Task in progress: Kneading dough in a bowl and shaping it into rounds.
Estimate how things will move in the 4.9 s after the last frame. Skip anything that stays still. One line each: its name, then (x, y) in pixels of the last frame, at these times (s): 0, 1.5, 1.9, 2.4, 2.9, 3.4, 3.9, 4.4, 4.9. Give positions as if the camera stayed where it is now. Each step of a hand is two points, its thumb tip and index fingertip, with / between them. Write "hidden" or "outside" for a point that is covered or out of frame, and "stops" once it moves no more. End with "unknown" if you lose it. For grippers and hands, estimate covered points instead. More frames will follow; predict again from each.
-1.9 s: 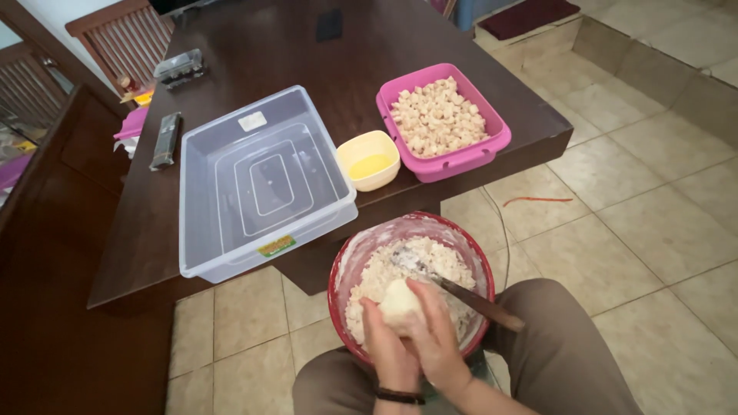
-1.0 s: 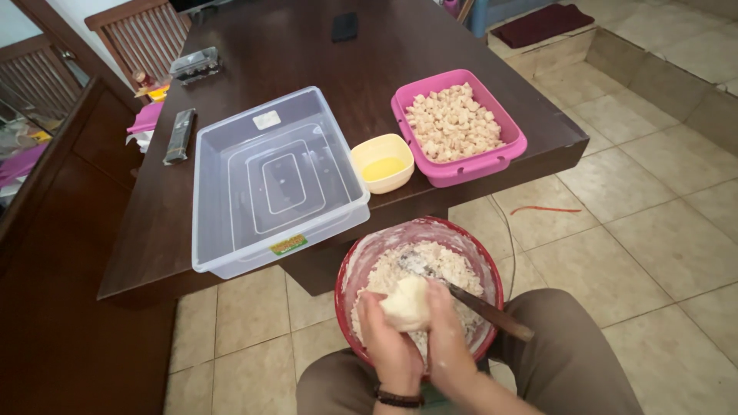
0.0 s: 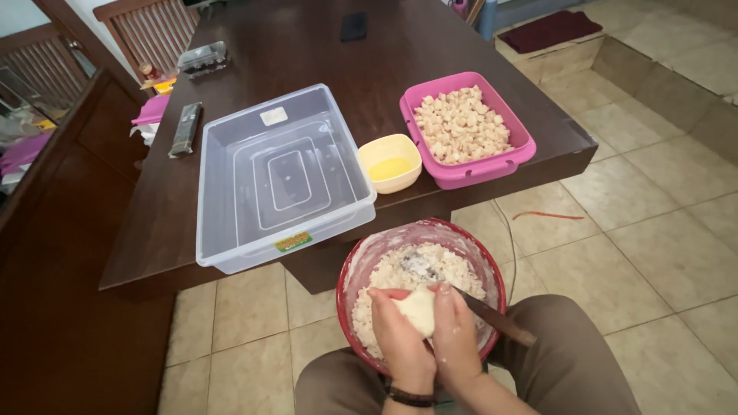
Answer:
smooth oval dough ball: (416, 311) (415, 329) (418, 341) (409, 313) (417, 326) (397, 324) (409, 327) (417, 310) (413, 318)
left hand: (368, 294)/(398, 296) (361, 294)/(391, 306) (383, 287)/(410, 268) (363, 300)/(381, 281) (374, 303)/(395, 310) (346, 299)/(371, 301) (381, 291)/(409, 276) (400, 303)/(396, 282) (364, 293)/(399, 272)
right hand: (453, 291)/(429, 289) (446, 283)/(427, 305) (434, 283)/(400, 260) (429, 302)/(412, 286) (415, 274)/(406, 293) (441, 284)/(415, 271) (415, 275)/(408, 298) (439, 261)/(412, 285) (447, 287)/(388, 276)

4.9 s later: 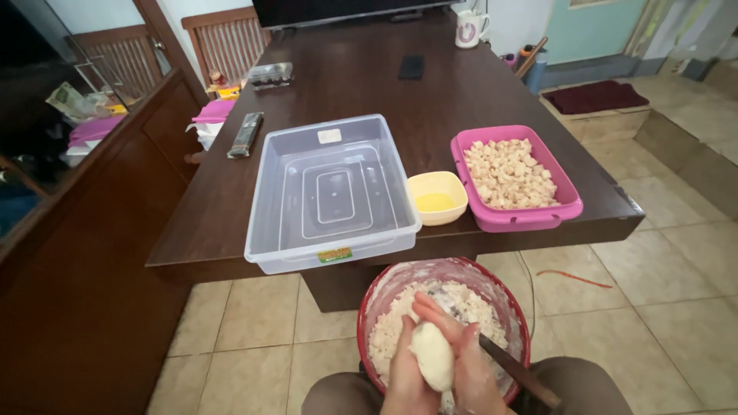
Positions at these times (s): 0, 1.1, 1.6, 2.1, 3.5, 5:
smooth oval dough ball: (432, 355) (419, 335) (364, 192) (363, 216) (372, 218) (372, 218)
wooden-handled metal spatula: (492, 350) (492, 350) (492, 350) (492, 350) (476, 316) (411, 252)
left hand: (393, 320)/(429, 306) (388, 318)/(399, 297) (376, 334)/(390, 321) (372, 341)/(381, 332) (368, 348)/(355, 331) (344, 346)/(336, 334)
right hand: (481, 328)/(421, 308) (426, 313)/(422, 303) (352, 212)/(359, 167) (353, 214)/(365, 202) (492, 339)/(461, 310) (391, 353)/(391, 337)

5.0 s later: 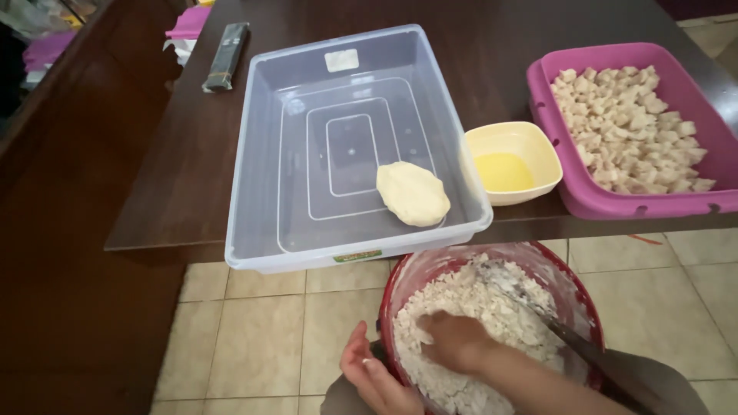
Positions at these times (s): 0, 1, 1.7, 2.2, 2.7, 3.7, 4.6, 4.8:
rough white dough lump: hidden hidden hidden hidden hidden hidden (472, 321) (493, 326)
left hand: (372, 357)/(360, 335) (381, 355)/(368, 327) (379, 356)/(366, 330) (374, 356)/(365, 330) (380, 350)/(370, 326) (386, 349)/(382, 326) (438, 304)/(449, 292) (460, 307)/(478, 293)
right hand: (426, 350)/(425, 328) (425, 359)/(430, 339) (399, 318)/(407, 309) (438, 401)/(415, 361) (439, 376)/(407, 335) (480, 335)/(480, 320) (486, 341)/(479, 305) (520, 316)/(492, 296)

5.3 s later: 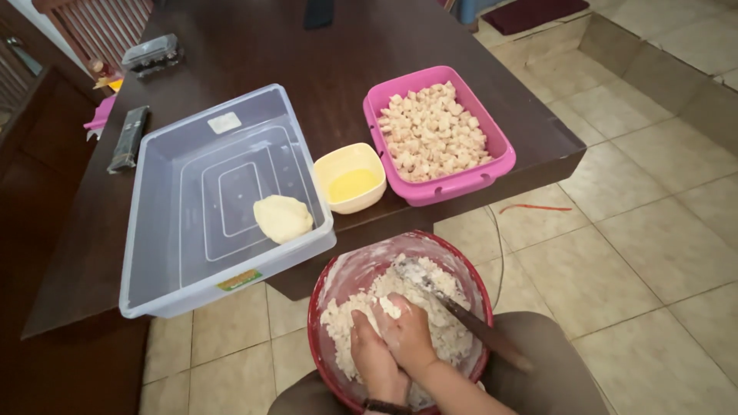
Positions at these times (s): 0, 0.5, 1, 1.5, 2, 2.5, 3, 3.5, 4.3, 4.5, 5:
rough white dough lump: (386, 314) (380, 324) (383, 339) (390, 332) (384, 331) (389, 334) (375, 336) (389, 329) (379, 327) (380, 327) (391, 337)
left hand: (354, 314)/(376, 305) (336, 312)/(360, 298) (373, 310)/(373, 303) (336, 322)/(368, 306) (359, 311)/(375, 300) (372, 314)/(367, 314) (346, 324)/(360, 324) (343, 315)/(348, 310) (360, 307)/(367, 307) (350, 305)/(370, 310) (327, 316)/(374, 298)
right hand: (376, 305)/(382, 311) (405, 300)/(390, 294) (400, 312)/(401, 298) (433, 309)/(400, 307) (389, 311)/(380, 296) (415, 297)/(388, 296) (376, 313)/(379, 314) (410, 289)/(392, 301) (397, 320)/(390, 308) (390, 314)/(394, 313) (399, 305)/(386, 308)

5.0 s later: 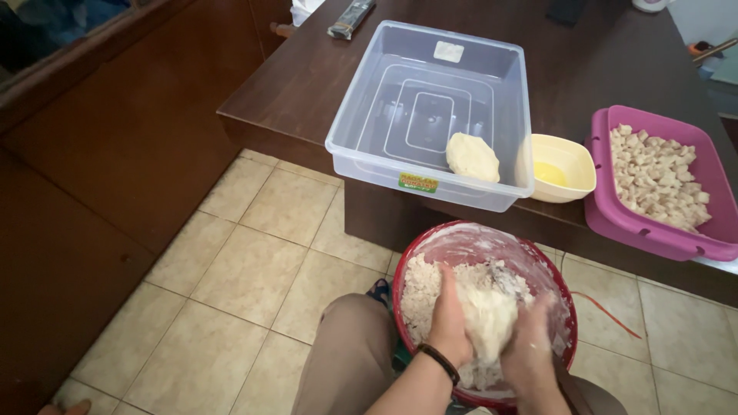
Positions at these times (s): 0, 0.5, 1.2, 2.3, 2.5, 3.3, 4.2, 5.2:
rough white dough lump: (488, 319) (511, 313) (487, 301) (496, 317) (496, 324) (484, 316) (474, 316) (466, 314)
left hand: (444, 265)/(486, 280) (476, 279)/(476, 285) (477, 275)/(476, 280) (462, 272)/(476, 292) (476, 269)/(493, 279) (488, 289)/(480, 278) (489, 323)/(468, 291) (445, 299)/(449, 286)
right hand: (524, 300)/(494, 296) (553, 317)/(521, 315) (508, 294)/(491, 297) (534, 296)/(510, 304) (530, 294)/(508, 284) (558, 298)/(508, 289) (527, 295)/(489, 301) (541, 144)/(551, 185)

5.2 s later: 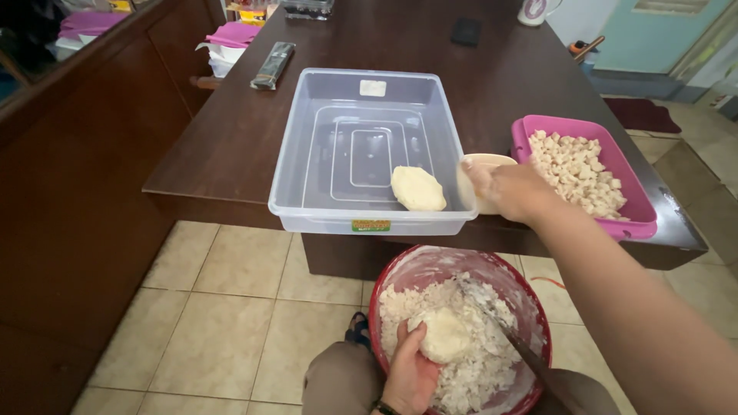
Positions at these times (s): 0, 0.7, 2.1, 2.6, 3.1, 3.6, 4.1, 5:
rough white dough lump: (443, 335) (442, 332) (456, 338) (454, 343) (453, 345) (448, 338) (449, 331) (442, 315)
left hand: (420, 327)/(420, 310) (427, 330)/(424, 310) (416, 313)/(436, 301) (418, 299)/(434, 308) (412, 312)/(424, 312) (443, 306)/(436, 307) (407, 312)/(435, 306) (433, 293)/(431, 287)
right hand: (470, 163)/(488, 195) (479, 334)/(470, 330) (457, 330)/(459, 316) (497, 313)/(452, 315) (458, 314)/(454, 316) (495, 292)/(450, 287) (440, 320)/(461, 299) (472, 322)/(470, 300)

